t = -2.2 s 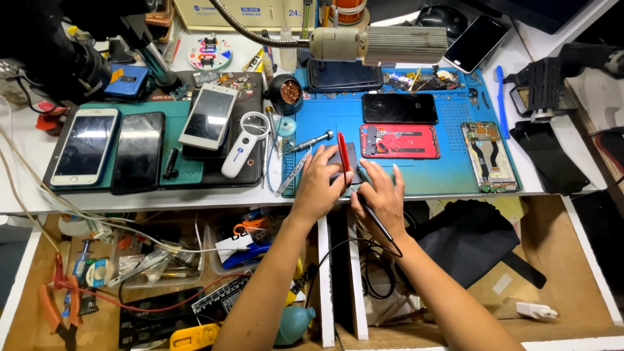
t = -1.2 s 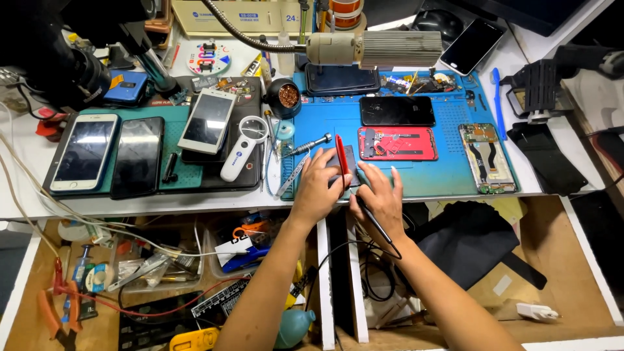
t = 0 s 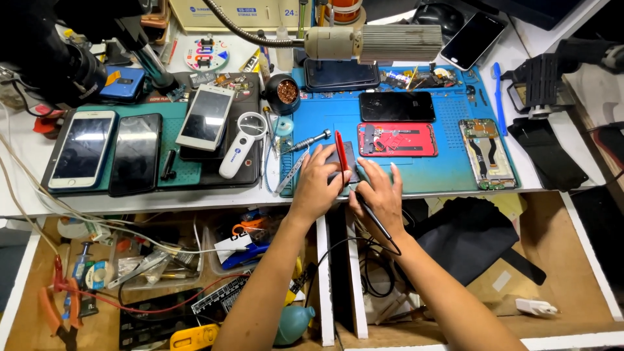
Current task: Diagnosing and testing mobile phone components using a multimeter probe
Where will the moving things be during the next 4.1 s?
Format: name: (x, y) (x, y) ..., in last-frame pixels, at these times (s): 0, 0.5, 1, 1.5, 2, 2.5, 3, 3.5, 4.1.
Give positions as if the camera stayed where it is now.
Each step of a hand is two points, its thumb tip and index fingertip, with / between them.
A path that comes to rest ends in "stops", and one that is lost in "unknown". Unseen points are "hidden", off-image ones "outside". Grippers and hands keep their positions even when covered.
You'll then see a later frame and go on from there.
red multimeter probe: (341, 151) (341, 152) (341, 152) (343, 152) (334, 156) (321, 156) (335, 160) (336, 161) (340, 154)
left hand: (352, 174)/(350, 171) (351, 174)/(350, 172) (351, 174)/(350, 171) (351, 174)/(350, 169) (342, 177)/(342, 171) (336, 174)/(328, 152) (344, 177)/(344, 172) (343, 181)/(345, 175) (353, 175)/(352, 175)
right hand: (350, 190)/(358, 192) (350, 190)/(358, 192) (350, 190)/(359, 192) (350, 190)/(359, 192) (350, 195)/(359, 192) (367, 198)/(370, 197) (364, 196)/(366, 189) (359, 199)/(365, 197) (352, 194)/(360, 195)

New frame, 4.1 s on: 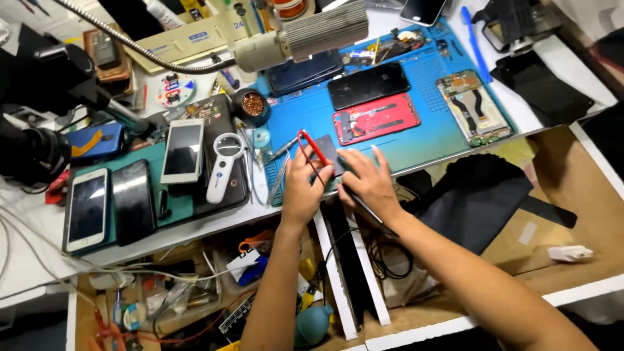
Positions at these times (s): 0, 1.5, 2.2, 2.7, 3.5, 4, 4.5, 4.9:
left hand: (333, 166)/(333, 166) (329, 170)/(329, 163) (322, 172)/(320, 167) (331, 166)/(331, 163) stops

